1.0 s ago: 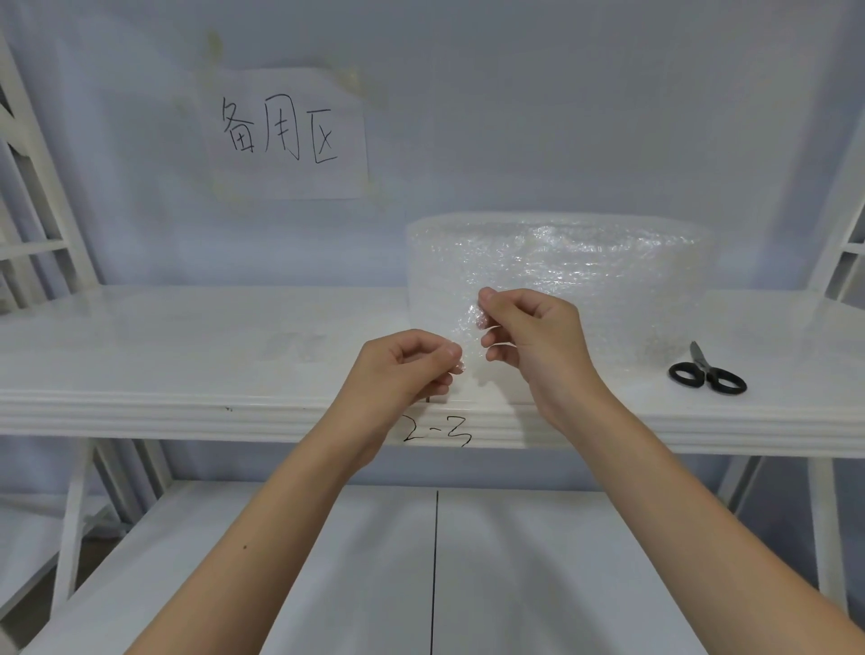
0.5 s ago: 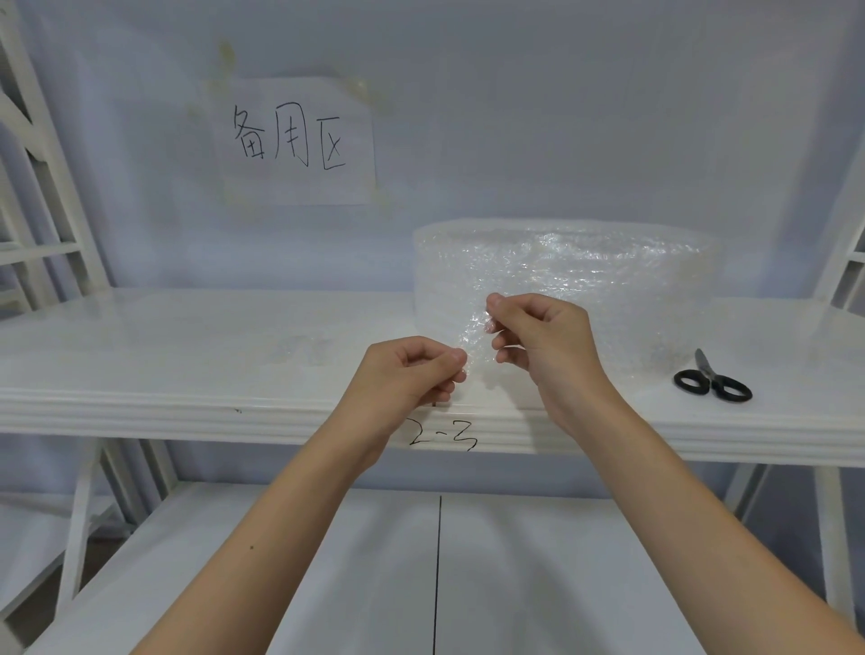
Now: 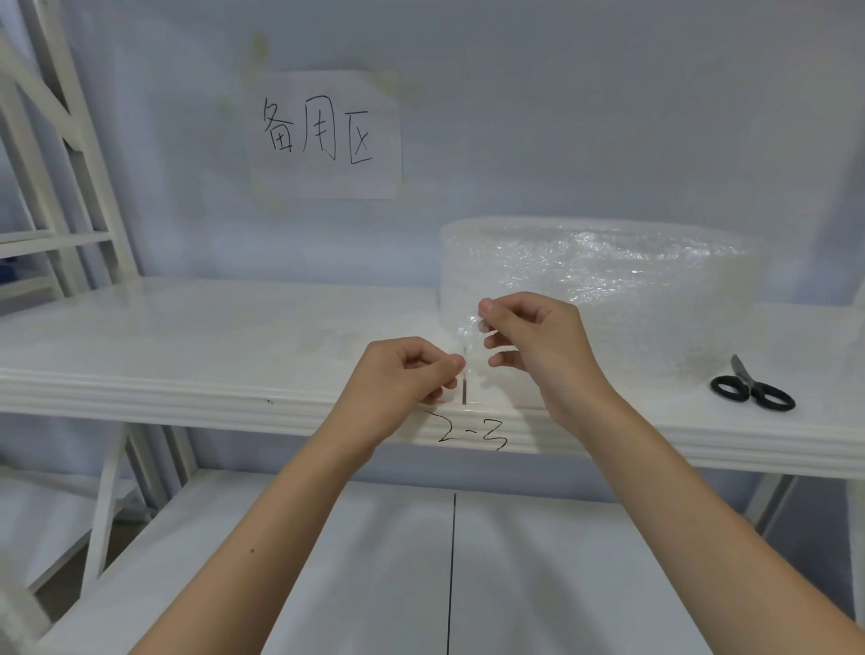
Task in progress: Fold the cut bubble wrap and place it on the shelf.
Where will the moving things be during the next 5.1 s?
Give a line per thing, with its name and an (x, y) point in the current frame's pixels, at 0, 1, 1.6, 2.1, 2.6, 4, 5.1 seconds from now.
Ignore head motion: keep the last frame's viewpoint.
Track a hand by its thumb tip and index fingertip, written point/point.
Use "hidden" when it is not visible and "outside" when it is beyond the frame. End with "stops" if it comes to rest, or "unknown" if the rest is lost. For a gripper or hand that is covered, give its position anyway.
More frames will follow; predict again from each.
small folded bubble wrap piece: (470, 336) (439, 335) (391, 336) (379, 339) (372, 346) (354, 345) (342, 344)
left hand: (457, 356)/(455, 373) (436, 349)/(434, 365) (358, 299)/(364, 332) (297, 278)/(318, 309) (287, 276)/(309, 302) (295, 323)/(303, 315) (315, 332)/(326, 326)
right hand: (483, 304)/(480, 318) (441, 298)/(439, 307) (396, 299)/(393, 305) (376, 312)/(378, 320) (371, 323)/(377, 330) (368, 341)/(371, 343) (354, 340)/(358, 341)

